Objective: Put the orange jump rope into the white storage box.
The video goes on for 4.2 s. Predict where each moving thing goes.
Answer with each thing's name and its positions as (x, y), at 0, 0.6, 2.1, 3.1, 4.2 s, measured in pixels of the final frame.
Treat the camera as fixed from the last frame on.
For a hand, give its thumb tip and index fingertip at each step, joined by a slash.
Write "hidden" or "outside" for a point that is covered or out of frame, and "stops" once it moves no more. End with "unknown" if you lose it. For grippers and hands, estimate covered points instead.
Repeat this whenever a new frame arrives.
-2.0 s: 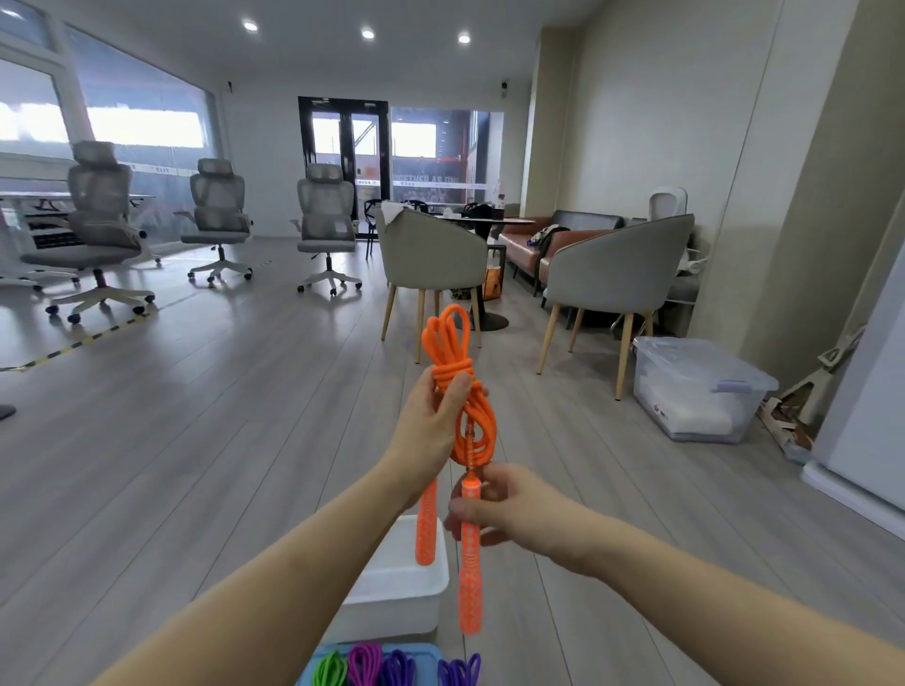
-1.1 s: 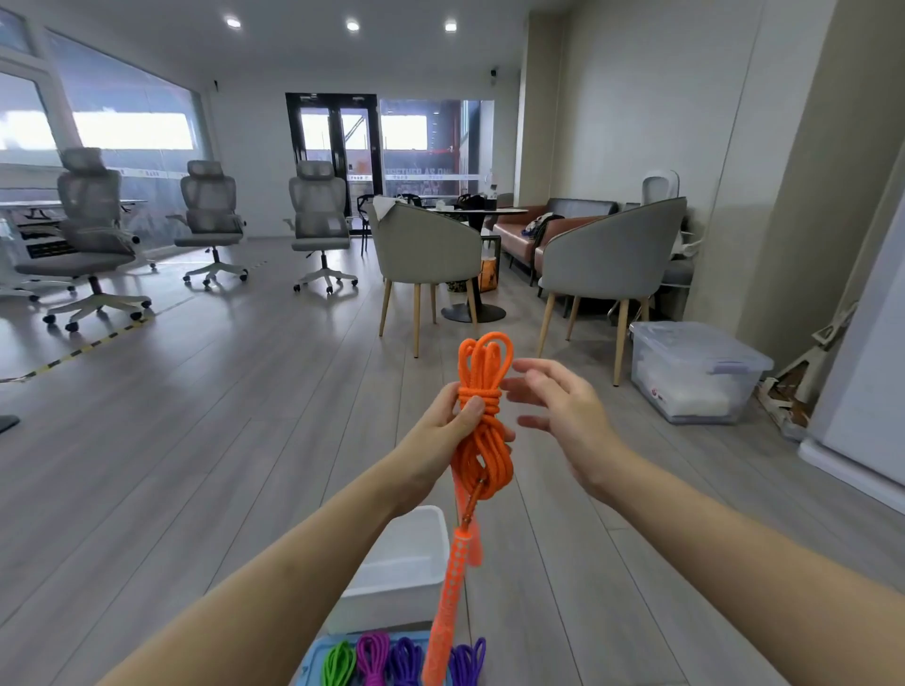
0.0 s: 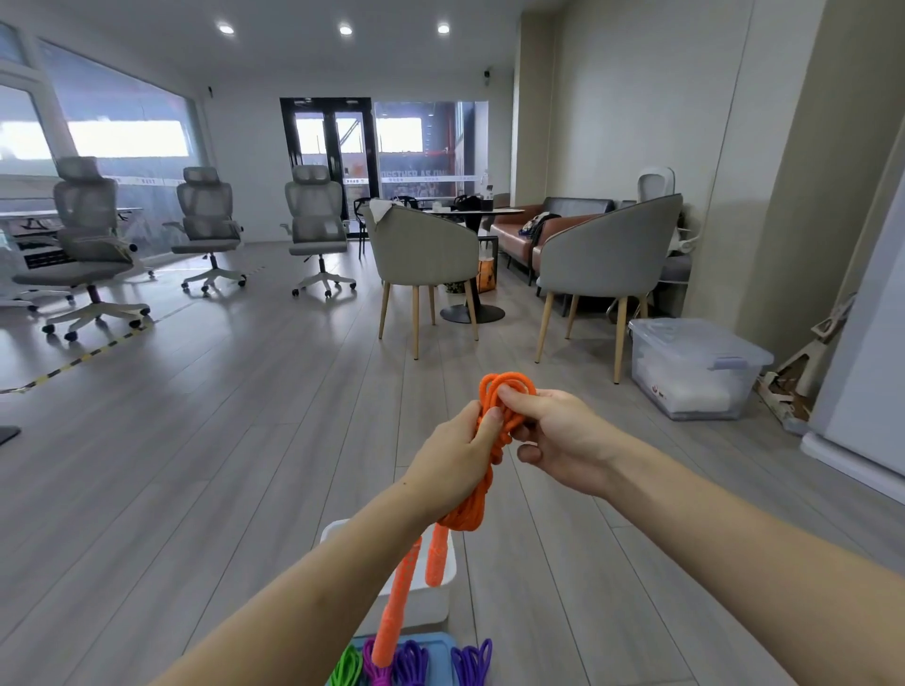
orange jump rope: (484, 460) (490, 451) (512, 458) (511, 482) (506, 559)
left hand: (497, 401)/(505, 426) (512, 404)/(510, 427) (513, 408)/(513, 434) (511, 410)/(533, 420) (444, 547)/(456, 544)
right hand: (494, 391)/(494, 410) (511, 370)/(523, 400) (508, 375)/(510, 402) (488, 389)/(515, 430) (485, 549)/(490, 539)

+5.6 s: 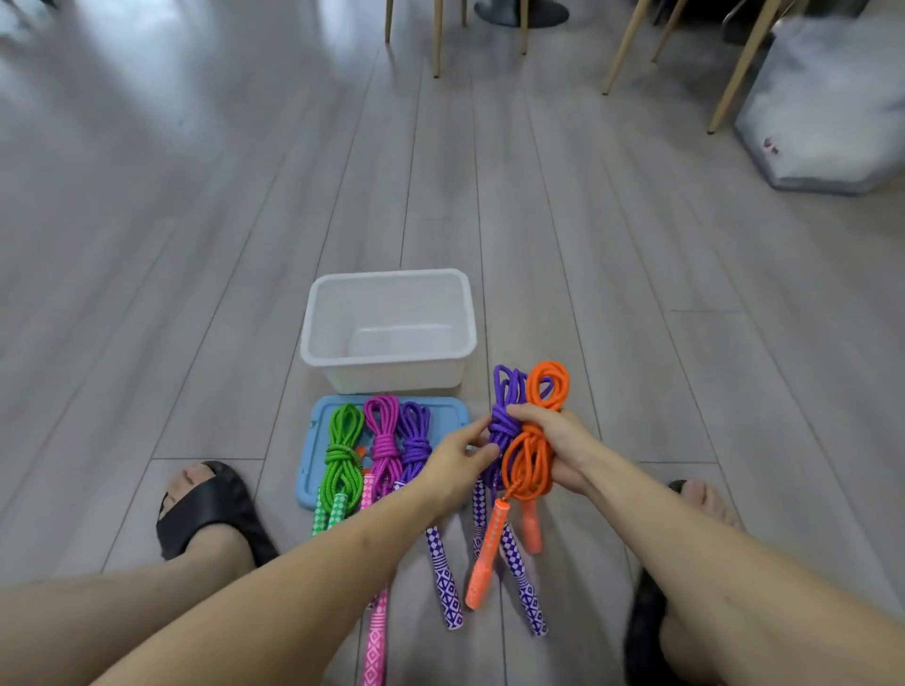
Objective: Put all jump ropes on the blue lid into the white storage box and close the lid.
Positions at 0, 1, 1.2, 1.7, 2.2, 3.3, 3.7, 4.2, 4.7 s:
orange jump rope: (530, 450) (401, 122) (415, 208) (418, 274) (386, 279) (359, 302) (357, 297) (343, 299) (343, 299)
purple jump rope: (502, 438) (343, 42) (380, 175) (396, 261) (379, 287) (353, 313) (344, 308) (326, 335) (326, 335)
left hand: (494, 446)/(500, 413) (379, 262)/(380, 230) (381, 304)/(389, 281) (399, 357)/(399, 333) (343, 333)/(343, 321) (342, 341)/(351, 328) (346, 329)/(361, 314) (375, 460)/(384, 461) (380, 456)/(385, 461)
right hand: (508, 418)/(501, 422) (420, 124)/(410, 123) (425, 215)/(423, 210) (424, 293)/(429, 270) (410, 308)/(402, 278) (425, 332)/(421, 322) (432, 319)/(421, 307) (425, 439)/(431, 433) (403, 454)/(414, 456)

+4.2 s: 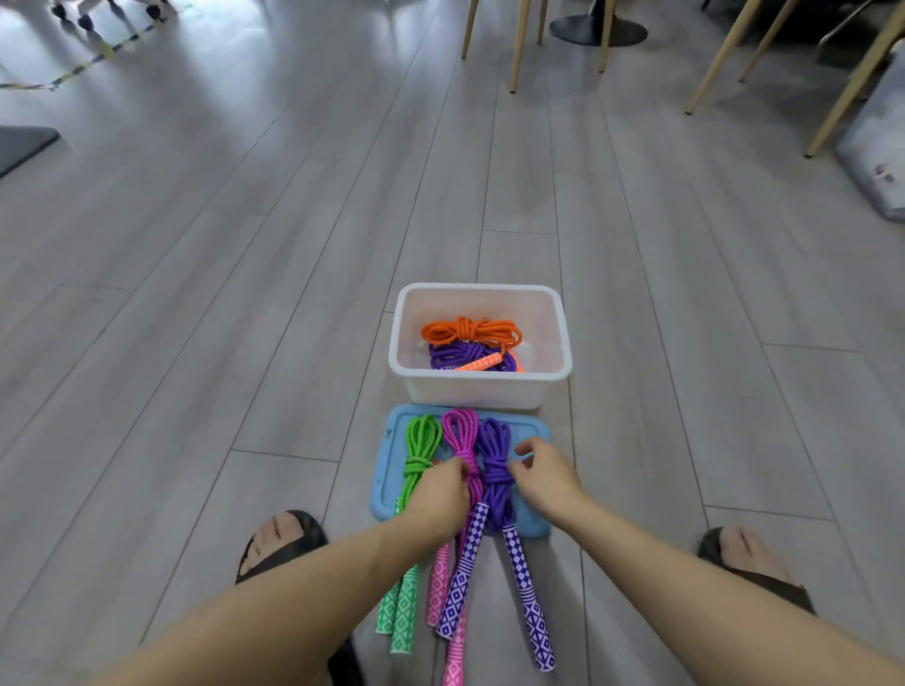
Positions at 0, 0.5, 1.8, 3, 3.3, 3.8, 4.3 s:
purple jump rope: (496, 484) (500, 485) (537, 228) (558, 311) (548, 312) (475, 350) (476, 358)
pink jump rope: (465, 470) (471, 471) (520, 193) (552, 288) (534, 297) (475, 314) (479, 320)
left hand: (460, 478)/(466, 479) (463, 473)/(466, 479) (503, 312)/(478, 264) (476, 343)/(474, 329) (478, 362)/(475, 347) (439, 326)/(447, 308) (444, 341)/(447, 328)
right hand: (511, 461)/(516, 455) (487, 474)/(498, 477) (524, 182)/(537, 178) (547, 289)/(568, 278) (534, 300)/(551, 281) (487, 348)/(481, 324) (490, 358)/(487, 327)

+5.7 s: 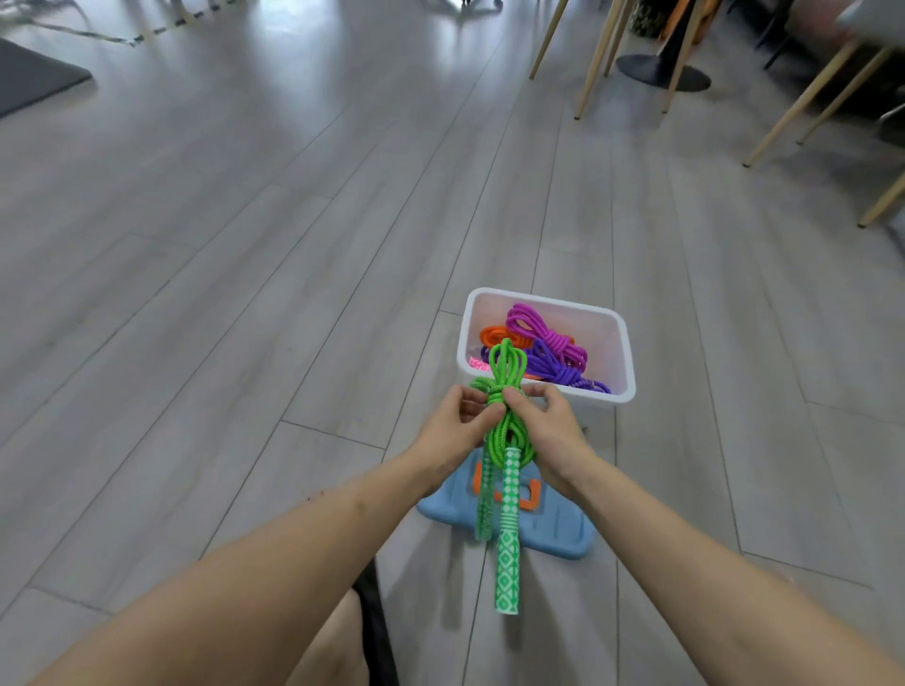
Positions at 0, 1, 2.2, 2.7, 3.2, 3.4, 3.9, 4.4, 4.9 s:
green jump rope: (505, 410) (608, 296) (566, 331) (551, 338) (548, 338) (555, 337) (596, 342) stops
blue lid with orange handle: (506, 492) (506, 492) (506, 492) (506, 492) (506, 492) (506, 492) (506, 492) (505, 481) (541, 405)
left hand: (503, 411)/(488, 405) (548, 336)/(538, 310) (503, 346)/(517, 334) (508, 336)/(515, 341) (514, 337)/(520, 349) (515, 339)/(520, 345) (465, 398)/(465, 403) (431, 466)/(423, 461) (460, 394)/(449, 374)
right hand: (503, 390)/(513, 394) (599, 288)/(600, 278) (580, 331)/(567, 325) (559, 356)/(549, 330) (550, 365)/(544, 329) (560, 364)/(552, 325) (607, 450)/(589, 442) (578, 490)/(579, 469) (626, 437)/(626, 420)

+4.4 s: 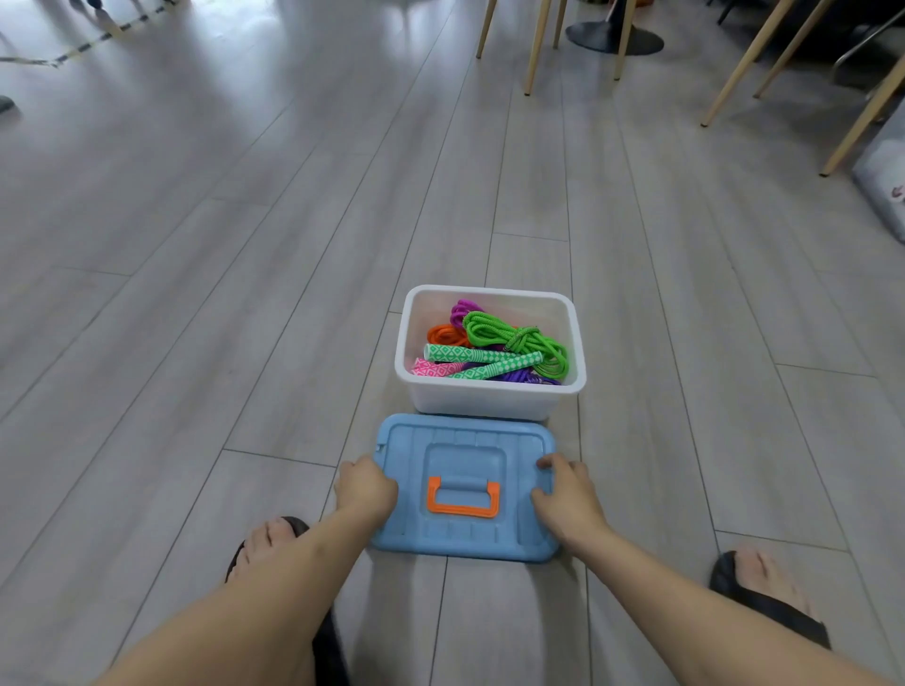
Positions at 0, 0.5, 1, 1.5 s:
blue lid with orange handle: (464, 487) (486, 406) (492, 326) (492, 339)
left hand: (382, 481)/(376, 475) (394, 405)/(381, 385) (408, 331)/(406, 312) (406, 345)/(403, 325)
right hand: (538, 489)/(538, 466) (577, 430)/(573, 413) (565, 349)/(570, 319) (548, 367)/(565, 332)

